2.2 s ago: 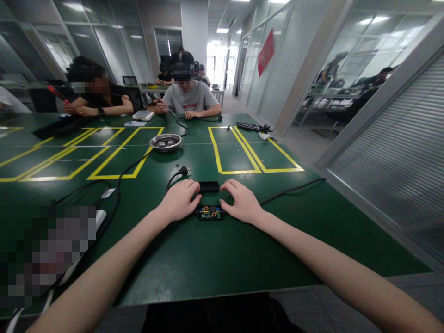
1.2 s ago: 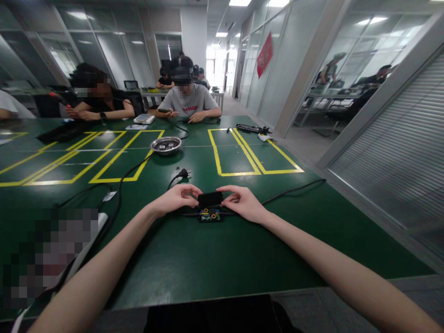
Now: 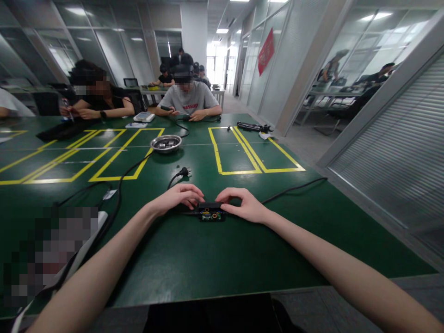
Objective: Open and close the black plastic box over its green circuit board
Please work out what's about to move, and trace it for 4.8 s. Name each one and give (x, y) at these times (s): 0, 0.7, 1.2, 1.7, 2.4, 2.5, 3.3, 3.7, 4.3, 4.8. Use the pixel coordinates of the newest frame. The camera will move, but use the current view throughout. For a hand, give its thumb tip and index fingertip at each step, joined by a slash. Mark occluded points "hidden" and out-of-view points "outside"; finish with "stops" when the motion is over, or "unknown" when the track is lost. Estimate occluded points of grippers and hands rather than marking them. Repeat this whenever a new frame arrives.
black plastic box lid: (210, 205) (212, 211) (213, 211) (216, 210) (215, 200) (215, 197) (220, 202) (231, 179) (275, 164) (274, 166)
black plastic box base: (212, 218) (212, 218) (213, 215) (215, 216) (215, 204) (215, 202) (218, 208) (231, 183) (274, 168) (272, 169)
left hand: (201, 199)/(203, 199) (211, 209)/(206, 209) (220, 216)/(206, 215) (218, 228)/(204, 215) (216, 208)/(210, 201) (216, 206)/(211, 198) (218, 215)/(215, 204) (214, 206)/(220, 182) (215, 211)/(217, 196) (215, 211)/(217, 197)
right hand: (220, 207)/(217, 205) (217, 207)/(213, 210) (215, 223)/(214, 213) (216, 224)/(217, 213) (217, 206)/(215, 200) (219, 204)/(216, 199) (219, 207)/(218, 201) (231, 184)/(231, 179) (271, 168)/(277, 165) (272, 172)/(274, 166)

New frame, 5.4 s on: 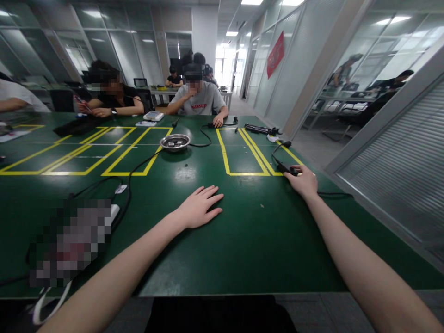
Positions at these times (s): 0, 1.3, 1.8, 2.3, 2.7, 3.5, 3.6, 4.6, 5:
black plastic box lid: (289, 169) hidden (231, 190) (225, 193) (220, 195) (221, 195) (221, 195) (220, 191) (218, 189)
black plastic box base: (289, 173) hidden (238, 206) (227, 230) (227, 230) (224, 225) (224, 225) (222, 219) (222, 217)
green circuit board with power cord: hidden hidden (241, 196) (232, 206) (232, 207) (228, 208) (226, 208) (219, 204) (217, 203)
left hand: (221, 210)/(223, 196) (222, 210)/(224, 197) (224, 211)/(223, 195) (224, 227)/(219, 206) (224, 225)/(221, 202) (222, 220)/(222, 202) (222, 219)/(222, 201) (221, 215)/(221, 197) (222, 212)/(220, 192)

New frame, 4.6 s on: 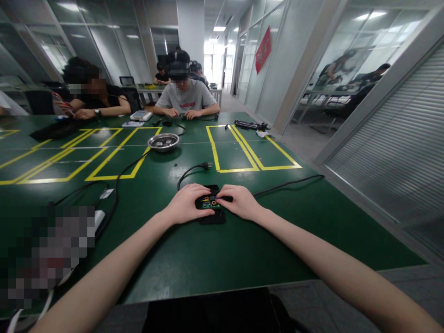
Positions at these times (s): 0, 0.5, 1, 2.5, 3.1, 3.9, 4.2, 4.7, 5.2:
left hand: (213, 213)/(212, 195) (213, 210)/(211, 190) (212, 206)/(212, 193) (202, 199)/(190, 209) (202, 198)/(194, 207) (200, 193)/(200, 192) (201, 196)/(201, 199) (204, 200)/(207, 188) (200, 204)/(206, 196)
right hand: (217, 200)/(215, 202) (215, 198)/(214, 200) (214, 197)/(212, 198) (224, 198)/(222, 202) (221, 197)/(216, 194) (221, 194)/(214, 190) (220, 193)/(213, 183) (222, 195)/(215, 188) (224, 199)/(214, 195)

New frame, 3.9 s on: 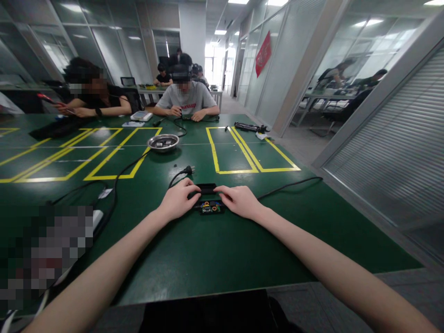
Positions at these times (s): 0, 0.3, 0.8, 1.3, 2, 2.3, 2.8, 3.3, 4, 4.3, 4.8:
black plastic box lid: (207, 189) (209, 190) (210, 192) (211, 196) (214, 199) (212, 201) (212, 204) (212, 205) (217, 203) stops
left hand: (199, 194)/(199, 193) (200, 197)/(199, 200) (203, 201)/(207, 189) (199, 204)/(205, 197) (205, 202)/(206, 199) (204, 204)/(204, 197) (204, 214)/(207, 203) (205, 217)/(209, 205) (215, 212)/(210, 207) stops
right hand: (220, 195)/(213, 191) (219, 195)/(212, 185) (221, 197)/(214, 189) (223, 200)/(213, 196) (223, 203)/(214, 199) (219, 203)/(214, 199) (220, 214)/(212, 203) (217, 217)/(209, 206) (215, 214)/(212, 203) stops

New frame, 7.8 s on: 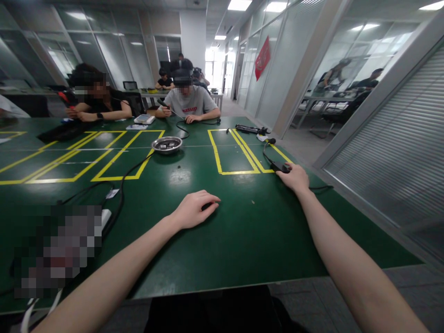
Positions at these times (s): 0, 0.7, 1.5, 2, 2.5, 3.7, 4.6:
black plastic box lid: (284, 167) (280, 172) hidden hidden (276, 170) (214, 195) (211, 190)
black plastic box base: (284, 171) (286, 176) hidden hidden (284, 174) (217, 224) (213, 215)
green circuit board with power cord: hidden (284, 169) (289, 166) (287, 168) (288, 169) (220, 209) (208, 203)
left hand: (216, 205)/(220, 204) (218, 204)/(221, 206) (219, 204)/(219, 209) (219, 204)/(219, 210) (219, 205)/(219, 210) (217, 222)/(218, 202) (212, 212)/(215, 195)
right hand: (277, 171)/(283, 165) (284, 167)/(284, 168) (278, 168)/(286, 166) (274, 170)/(281, 169) (280, 169)/(284, 168) (228, 213)/(218, 202) (220, 204)/(223, 204)

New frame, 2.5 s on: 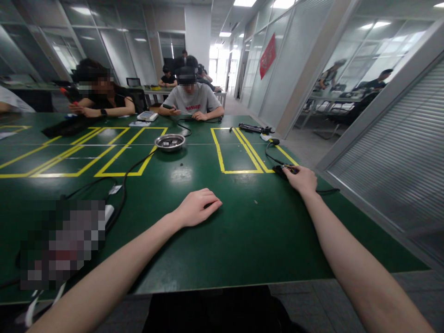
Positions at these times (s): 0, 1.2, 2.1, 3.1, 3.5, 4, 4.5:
black plastic box lid: (279, 170) (216, 194) (214, 188) (209, 187) stops
black plastic box base: (287, 175) (220, 223) (216, 214) (218, 208) stops
green circuit board with power cord: (291, 169) (222, 208) (210, 201) (210, 197) (212, 203) stops
left hand: (221, 204)/(221, 209) (218, 221)/(220, 201) (214, 211)/(217, 193) (203, 188)/(191, 199) (203, 191)/(190, 201) (202, 197)/(189, 204) (204, 197)/(195, 206)
right hand: (283, 169)/(287, 168) (230, 212)/(220, 200) (221, 203)/(225, 203) (222, 196)/(225, 198) (227, 194)/(228, 202) (225, 201)/(226, 207) (222, 199)/(230, 207)

